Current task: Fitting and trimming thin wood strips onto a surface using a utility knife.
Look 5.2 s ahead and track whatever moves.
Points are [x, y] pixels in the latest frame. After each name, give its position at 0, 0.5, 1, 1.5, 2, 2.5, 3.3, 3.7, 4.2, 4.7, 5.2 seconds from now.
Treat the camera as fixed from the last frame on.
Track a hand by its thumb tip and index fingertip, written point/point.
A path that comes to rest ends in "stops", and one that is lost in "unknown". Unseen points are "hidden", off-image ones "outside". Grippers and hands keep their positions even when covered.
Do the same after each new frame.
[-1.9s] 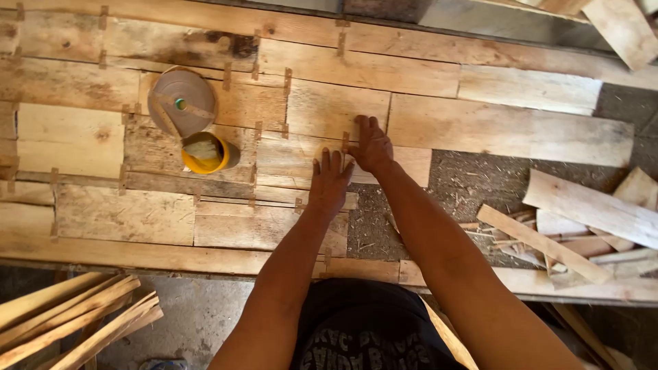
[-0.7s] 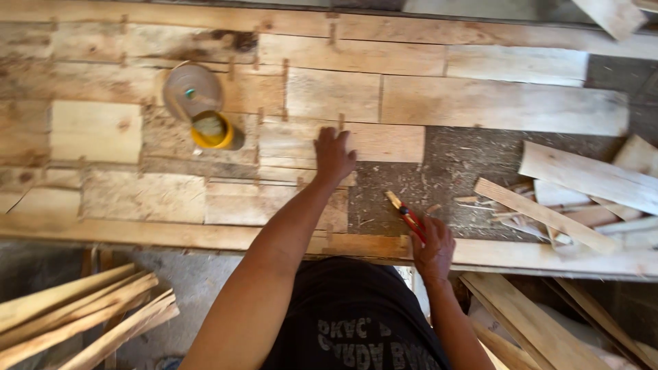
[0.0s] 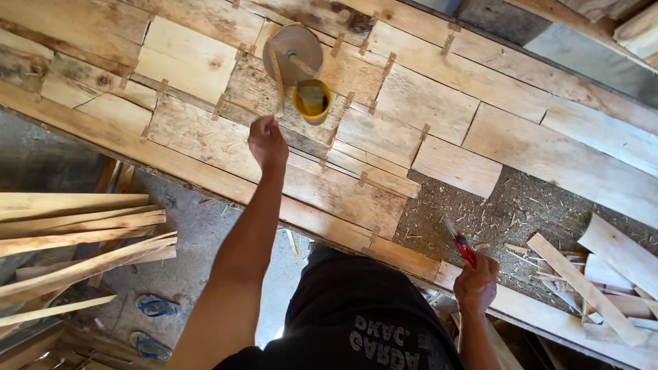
red utility knife: [461, 244] [388, 208] [305, 134] [274, 118] [283, 130] [437, 212] [477, 230] stops
short strip of brown paper tape: [277, 116] [279, 94] [267, 108] [266, 113] [265, 108] [262, 144] [372, 189] [368, 189] [370, 181] [351, 183] [330, 150]
left hand: [273, 121]/[272, 118] [276, 98]/[281, 91] [268, 106]/[274, 91] [263, 124]/[273, 102] [263, 124]/[272, 92] [266, 151]/[258, 129] [371, 193]/[368, 187] [365, 189]/[363, 187] [363, 197]/[364, 195] [343, 185]/[337, 178] [313, 152]/[310, 147]
right hand: [466, 263]/[473, 254] [396, 221]/[405, 208] [325, 151]/[316, 130] [306, 136]/[291, 115] [306, 149]/[301, 132] [444, 225]/[445, 215] [384, 198]/[383, 179] [372, 192]/[372, 194] [385, 176]/[374, 178] [364, 183]/[362, 179] [346, 153]/[348, 153]

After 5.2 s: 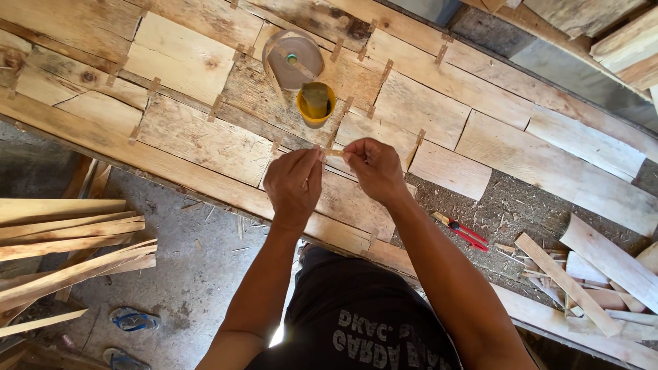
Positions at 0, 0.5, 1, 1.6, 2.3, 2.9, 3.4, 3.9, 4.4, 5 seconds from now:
short strip of brown paper tape: [332, 152] [307, 93] [313, 93] [307, 83] [315, 84] [320, 91] [317, 86] [299, 82] [300, 85] [322, 136]
left hand: [320, 154]/[316, 149] [285, 99]/[277, 85] [317, 94]/[300, 99] [313, 93]/[297, 100] [312, 78]/[304, 84] [307, 83]/[296, 88] [305, 78]/[293, 67] [301, 81]/[289, 72] [292, 81]/[278, 75] [301, 136]/[290, 129]
right hand: [345, 156]/[346, 156] [319, 98]/[322, 94] [321, 96]/[331, 85] [321, 90]/[333, 74] [320, 88]/[334, 83] [331, 95]/[341, 83] [332, 89]/[339, 71] [319, 134]/[305, 74] [320, 130]/[311, 78] [342, 132]/[343, 123]

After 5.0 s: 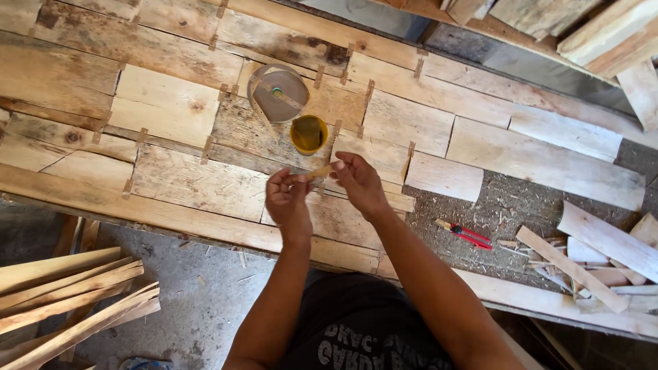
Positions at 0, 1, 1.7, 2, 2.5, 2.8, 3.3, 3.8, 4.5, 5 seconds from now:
red utility knife: [466, 234] [466, 234] [466, 234] [466, 234] [466, 234] [466, 234] [466, 234] [466, 234] [466, 234] [453, 222]
short strip of brown paper tape: [320, 172] [430, 192] [448, 166] [437, 156] [434, 152] [431, 153] [432, 153] [431, 153] [436, 154] [429, 158]
left hand: [299, 176]/[288, 170] [422, 194]/[404, 183] [447, 164]/[442, 173] [432, 154]/[432, 163] [429, 152]/[431, 161] [425, 154]/[428, 163] [426, 152]/[430, 166] [424, 157]/[429, 167] [418, 153]/[431, 163] [426, 157]/[429, 163]
right hand: [338, 164]/[337, 155] [450, 188]/[460, 174] [458, 159]/[463, 137] [447, 148]/[448, 128] [440, 145]/[442, 127] [438, 147]/[440, 128] [438, 147]/[443, 129] [435, 144]/[447, 128] [441, 154]/[449, 128] [460, 233]/[459, 217]

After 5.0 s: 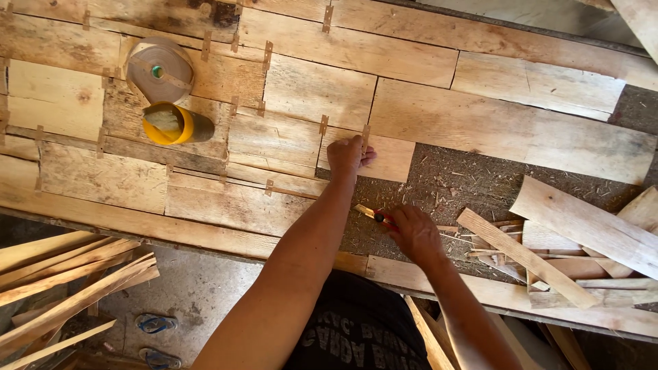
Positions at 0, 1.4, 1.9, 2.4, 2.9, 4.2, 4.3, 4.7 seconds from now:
red utility knife: [382, 218] [387, 137] [387, 139] [384, 140] [387, 140] [422, 217] stops
short strip of brown paper tape: [365, 139] [364, 142] [364, 143] [363, 143] [363, 142] [395, 158] [400, 159] [430, 136]
left hand: [361, 139]/[366, 145] [365, 142]/[365, 146] [364, 143]/[364, 146] [363, 142]/[364, 145] [362, 143]/[364, 144] [390, 147]/[397, 155] [397, 146]/[403, 156] [417, 138]/[418, 133]
right hand: [386, 233]/[388, 213] [400, 140]/[394, 132] [405, 137]/[394, 132] [407, 140]/[389, 134] [408, 142]/[395, 136] [401, 159]/[399, 158] [408, 155]/[409, 158] [441, 136]/[442, 129]

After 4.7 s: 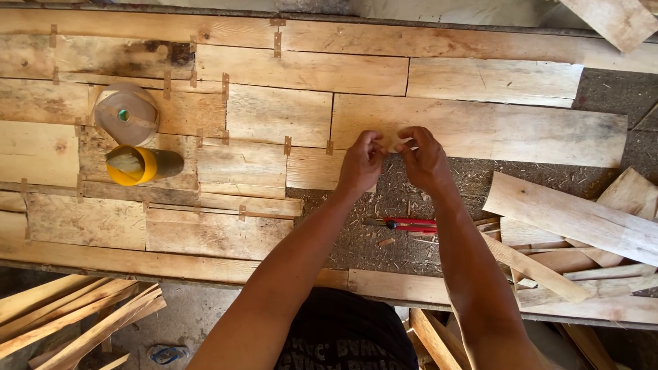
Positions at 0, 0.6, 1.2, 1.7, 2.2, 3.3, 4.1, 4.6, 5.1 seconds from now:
short strip of brown paper tape: [392, 145] [432, 105] [618, 76] [608, 75] [439, 91] [413, 94] stops
pale rectangular wood strip: [493, 82] [493, 82] [497, 79] [499, 78] [502, 72] stops
left hand: [380, 148]/[380, 142] [404, 125]/[381, 100] [402, 143]/[397, 94] [403, 141]/[418, 101] [402, 143]/[407, 99] [398, 146]/[411, 96] [397, 146]/[411, 94] [397, 146]/[409, 98] [398, 146]/[400, 96]
right hand: [400, 144]/[402, 137] [444, 100]/[435, 104] [534, 96]/[618, 77] [522, 98]/[606, 78] [440, 84]/[439, 88] [416, 89]/[414, 89] [408, 91]/[423, 76] [406, 82]/[424, 79] [412, 89]/[424, 68]

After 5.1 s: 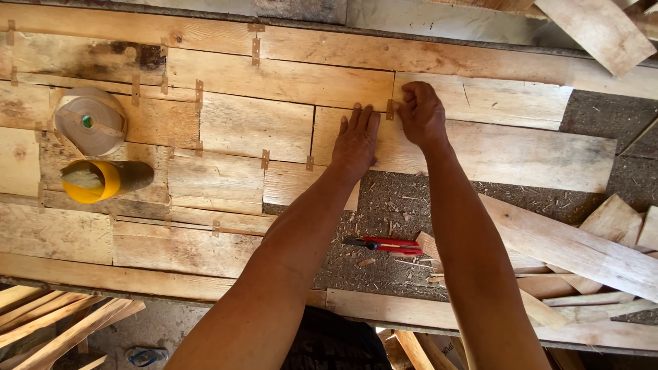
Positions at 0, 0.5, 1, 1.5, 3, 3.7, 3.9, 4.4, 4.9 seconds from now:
left hand: [376, 164]/[378, 113] [376, 166]/[374, 115] [375, 164]/[374, 118] [375, 160]/[373, 125] [311, 183]/[308, 148] [309, 183]/[304, 147] [310, 182]/[307, 146] [314, 184]/[319, 154] [255, 267]/[263, 259]
right hand: [391, 108]/[403, 86] [383, 106]/[407, 91] [384, 110]/[406, 90] [405, 175]/[412, 162] [432, 157]/[425, 157] [423, 159]/[417, 161] [426, 162]/[420, 163] [425, 159]/[418, 162] [401, 227]/[411, 219]

